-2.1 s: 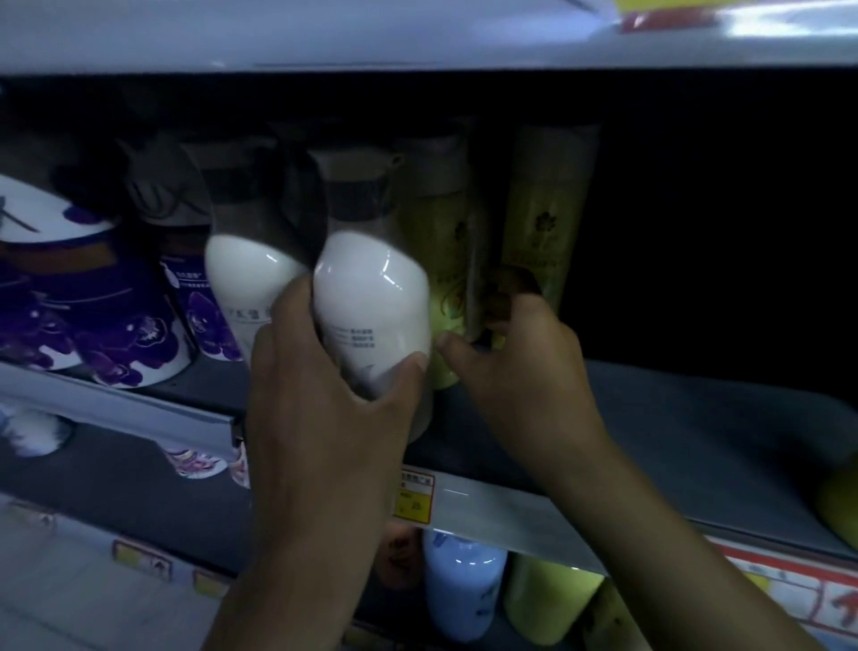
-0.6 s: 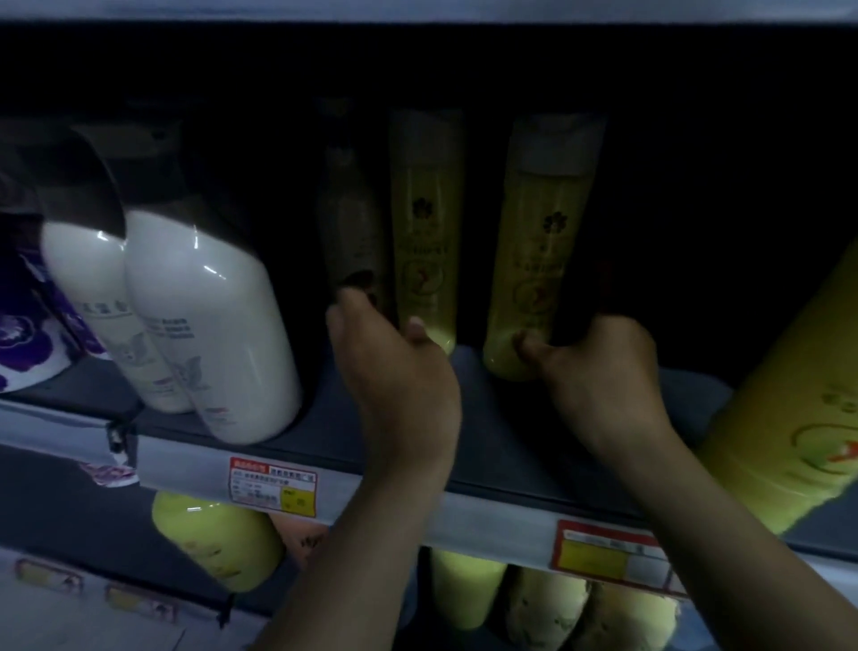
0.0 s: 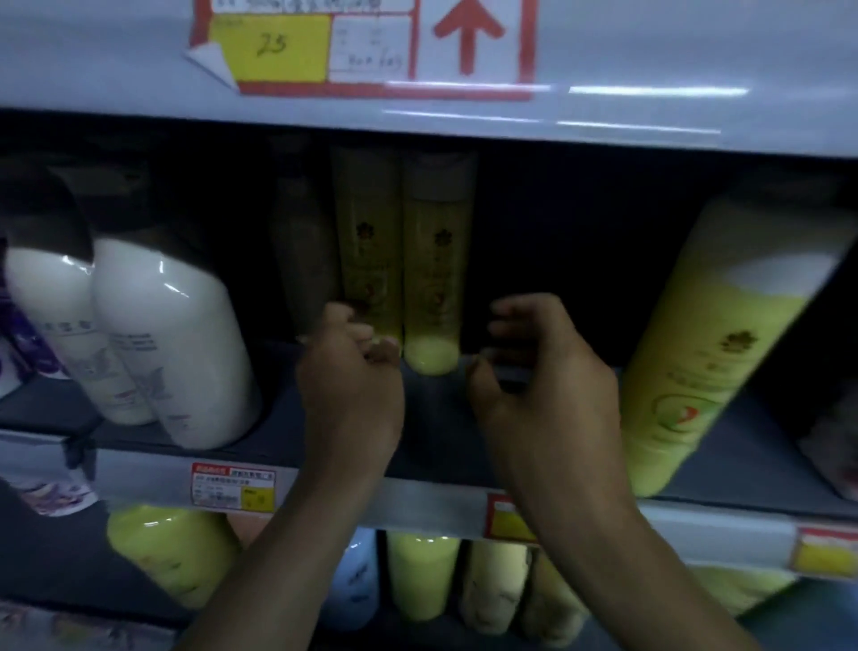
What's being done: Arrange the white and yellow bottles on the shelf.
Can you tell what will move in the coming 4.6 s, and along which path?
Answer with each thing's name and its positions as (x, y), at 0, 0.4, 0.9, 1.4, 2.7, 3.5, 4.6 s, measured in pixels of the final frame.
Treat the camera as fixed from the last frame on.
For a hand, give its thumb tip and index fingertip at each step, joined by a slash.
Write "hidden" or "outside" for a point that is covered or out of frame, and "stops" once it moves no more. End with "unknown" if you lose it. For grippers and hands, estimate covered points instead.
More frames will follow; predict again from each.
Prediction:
white pump bottle: (164, 315) (164, 315) (164, 315) (164, 315) (416, 319) (412, 312) (407, 313)
white pump bottle: (306, 248) (306, 248) (306, 248) (306, 248) (306, 248) (308, 238) (243, 239)
tall yellow bottle: (717, 342) (717, 342) (556, 278) (509, 271) (467, 241) stops
left hand: (386, 337)/(375, 323) (629, 423)/(616, 361) (514, 358)/(523, 305) (330, 323)/(318, 277) (397, 373)/(383, 314) (322, 326)/(306, 296) (276, 319)/(235, 298)
right hand: (469, 358)/(484, 305) (720, 420)/(822, 349) (534, 352)/(563, 295) (491, 338)/(516, 341) (367, 438)/(427, 321) (409, 451)/(477, 306) (371, 410)/(430, 312)

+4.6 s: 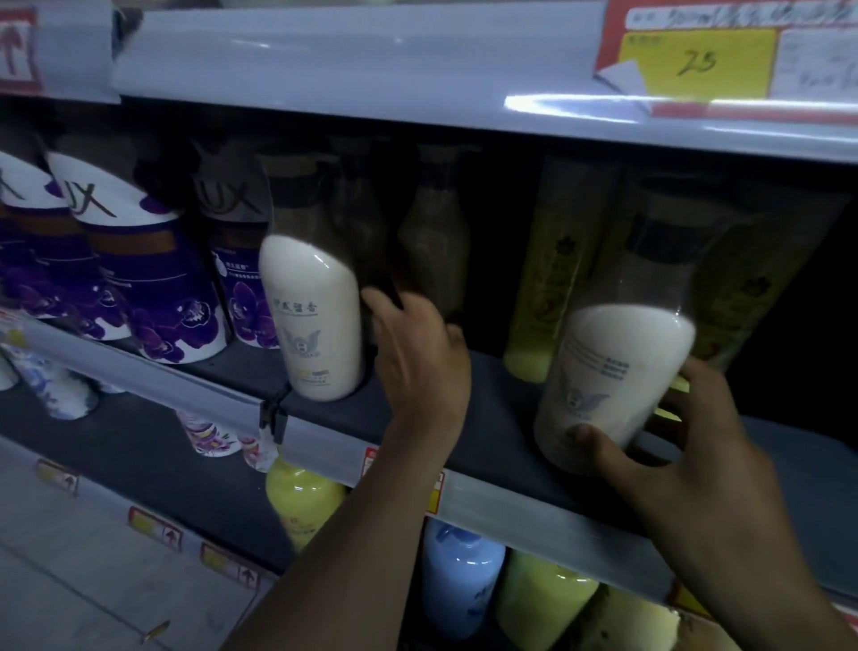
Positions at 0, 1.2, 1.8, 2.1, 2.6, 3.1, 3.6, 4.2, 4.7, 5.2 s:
white pump bottle: (623, 342) (452, 313) (452, 313) (452, 313) (458, 303) (539, 281) (507, 273) (504, 284) stops
white pump bottle: (434, 242) hidden hidden hidden hidden (431, 261) stops
tall yellow bottle: (556, 268) (570, 267) (592, 274) (664, 287) (685, 291) (685, 291) (685, 291) (682, 288) (628, 284) (614, 276)
tall yellow bottle: (619, 235) (619, 235) (688, 293) (762, 309) (755, 316) (755, 316) (755, 316) (759, 308) (711, 302) (685, 297)
tall yellow bottle: (751, 289) (739, 305) (802, 315) outside outside outside outside outside (826, 323) (795, 319)
left hand: (448, 321)/(415, 297) (621, 373)/(602, 318) (595, 353)/(579, 328) (669, 378)/(628, 351) (431, 378)/(428, 323) (489, 357)/(476, 305) (435, 358)/(433, 305) (671, 353)/(617, 345) (641, 341)/(603, 351) (638, 345)/(605, 329)
right hand: (568, 438)/(643, 344) (664, 385)/(685, 368) (723, 389)/(737, 393) (783, 407)/(807, 406) (455, 400)/(512, 303) (514, 346)/(551, 373) (501, 338)/(531, 346) (792, 408)/(817, 409) (742, 397)/(752, 383) (798, 401)/(832, 380)

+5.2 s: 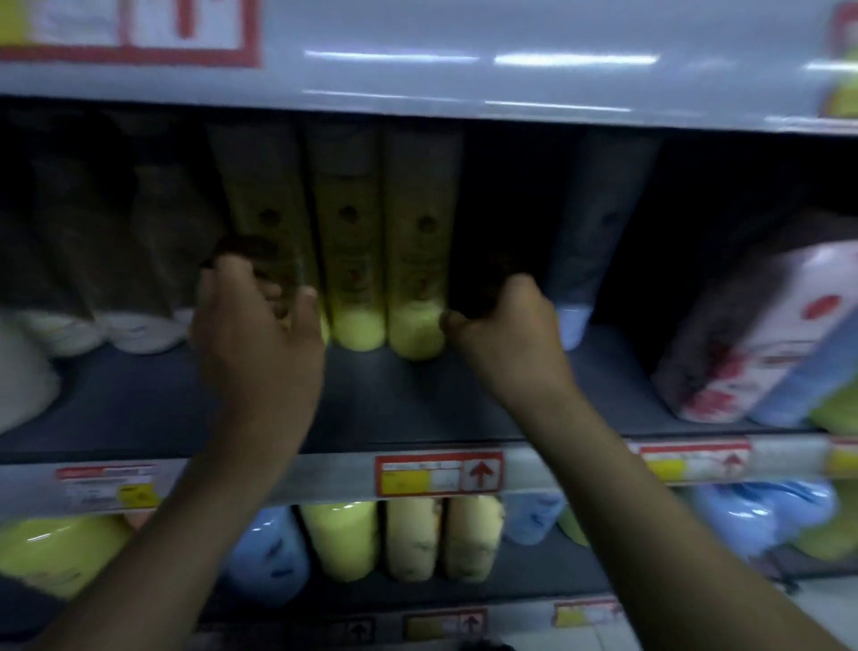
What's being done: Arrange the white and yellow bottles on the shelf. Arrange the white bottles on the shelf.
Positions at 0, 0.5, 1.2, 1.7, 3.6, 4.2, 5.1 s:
tall yellow bottle: (272, 231) (275, 251) stops
tall yellow bottle: (420, 242) (454, 245) stops
tall light blue bottle: (597, 235) (598, 240) (496, 234) (538, 251) stops
tall light blue bottle: (818, 376) (818, 376) (818, 376) (818, 376) (703, 311) (569, 254) (528, 306)
left hand: (305, 291)/(270, 283) (548, 293)/(532, 268) (474, 327)/(475, 278) (481, 335)/(504, 310) (752, 429)/(706, 339) (561, 298)/(531, 279) outside
right hand: (446, 307)/(475, 285) (592, 303)/(624, 297) (486, 312)/(524, 261) (568, 345)/(580, 291) (726, 380)/(776, 276) (560, 324)/(580, 298) outside

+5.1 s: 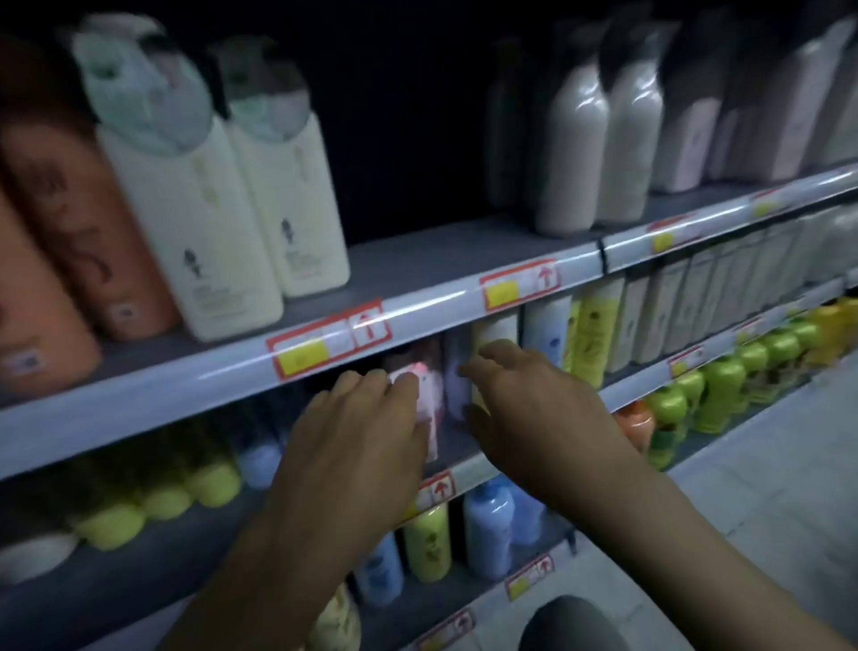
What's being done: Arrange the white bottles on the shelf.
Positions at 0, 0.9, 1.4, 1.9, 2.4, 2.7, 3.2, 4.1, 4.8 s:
white pump bottle: (572, 141) (562, 129) (474, 121) outside outside outside outside outside outside
left hand: (423, 431)/(418, 406) (538, 175)/(529, 154) (436, 163)/(437, 116) (14, 517)/outside outside outside outside (118, 505)/(115, 509) (578, 152)/(568, 136)
right hand: (461, 392)/(456, 360) (541, 195)/(564, 138) (463, 187)/(480, 117) (46, 575)/(60, 394) outside outside outside (172, 497)/(191, 456) (646, 160)/(659, 116)

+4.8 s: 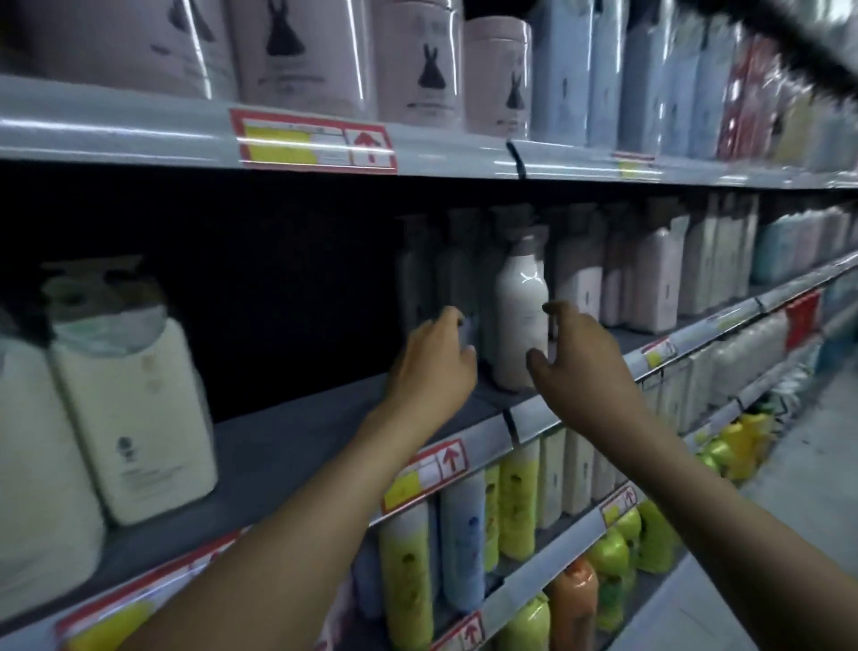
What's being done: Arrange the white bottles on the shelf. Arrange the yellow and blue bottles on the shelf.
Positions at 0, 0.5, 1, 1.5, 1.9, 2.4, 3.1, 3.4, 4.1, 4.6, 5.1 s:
white pump bottle: (520, 311) (520, 311) (449, 327) outside hidden outside outside outside stops
tall yellow bottle: (406, 570) (406, 570) (406, 570) (406, 570) (406, 570) (406, 570) (406, 570) (406, 570) (406, 570) (422, 528) (438, 534)
left hand: (470, 342)/(462, 323) (511, 325)/(493, 287) (428, 365)/(415, 295) outside unknown
right hand: (534, 352)/(542, 309) (543, 347)/(533, 293) (478, 389)/(475, 303) outside unknown

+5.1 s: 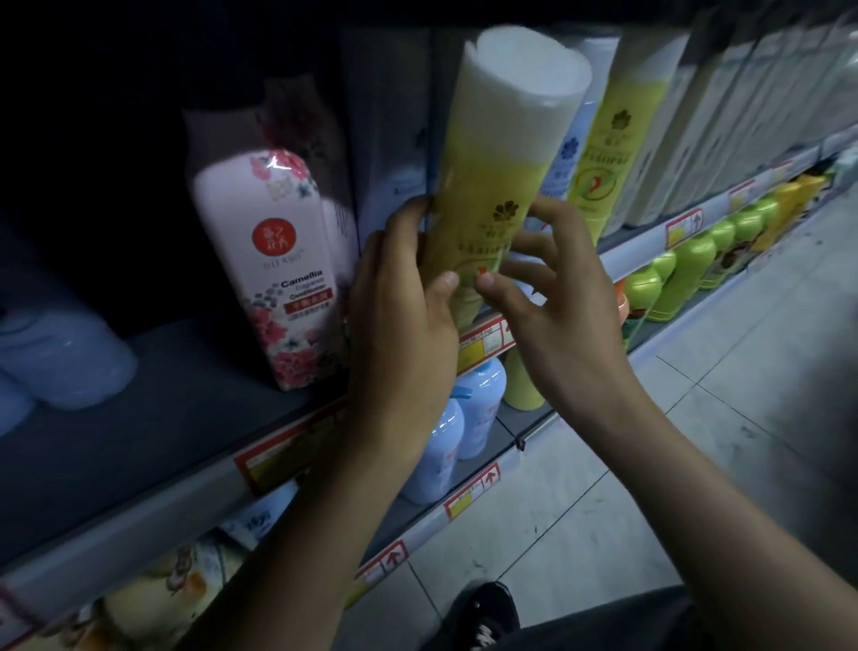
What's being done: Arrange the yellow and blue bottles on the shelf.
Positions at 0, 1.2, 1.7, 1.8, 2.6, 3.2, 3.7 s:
tall yellow bottle: (493, 188) outside hidden hidden hidden hidden hidden
right hand: (477, 273)/(505, 209) outside unknown

